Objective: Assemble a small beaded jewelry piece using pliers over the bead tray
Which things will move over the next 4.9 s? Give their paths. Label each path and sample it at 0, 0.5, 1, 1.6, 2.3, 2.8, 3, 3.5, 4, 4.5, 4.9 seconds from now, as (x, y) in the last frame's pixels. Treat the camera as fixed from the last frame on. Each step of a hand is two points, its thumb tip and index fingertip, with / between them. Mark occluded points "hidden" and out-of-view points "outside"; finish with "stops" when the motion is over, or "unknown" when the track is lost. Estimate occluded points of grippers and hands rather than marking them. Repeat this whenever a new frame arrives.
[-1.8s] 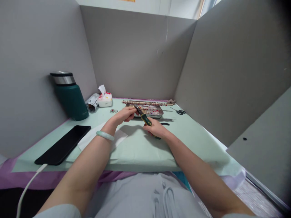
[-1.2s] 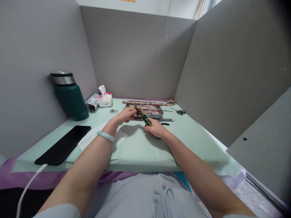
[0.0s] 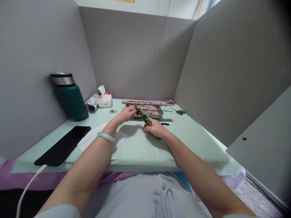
right hand: (146, 129)/(146, 127) (147, 129)/(146, 127) (147, 129)/(145, 127) (147, 129)/(145, 127) (147, 130)/(146, 127) (148, 130)/(146, 127) (148, 129)/(145, 126) (148, 127)/(143, 121) (147, 127)/(143, 120) (148, 126)/(144, 121) (148, 126)/(144, 118)

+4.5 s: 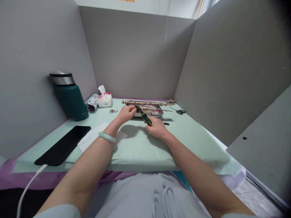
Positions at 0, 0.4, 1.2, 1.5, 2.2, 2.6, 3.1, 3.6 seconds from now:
right hand: (148, 126)/(144, 121) (148, 126)/(144, 118) (149, 125)/(145, 113) (149, 125)/(146, 113) (148, 125)/(144, 115) stops

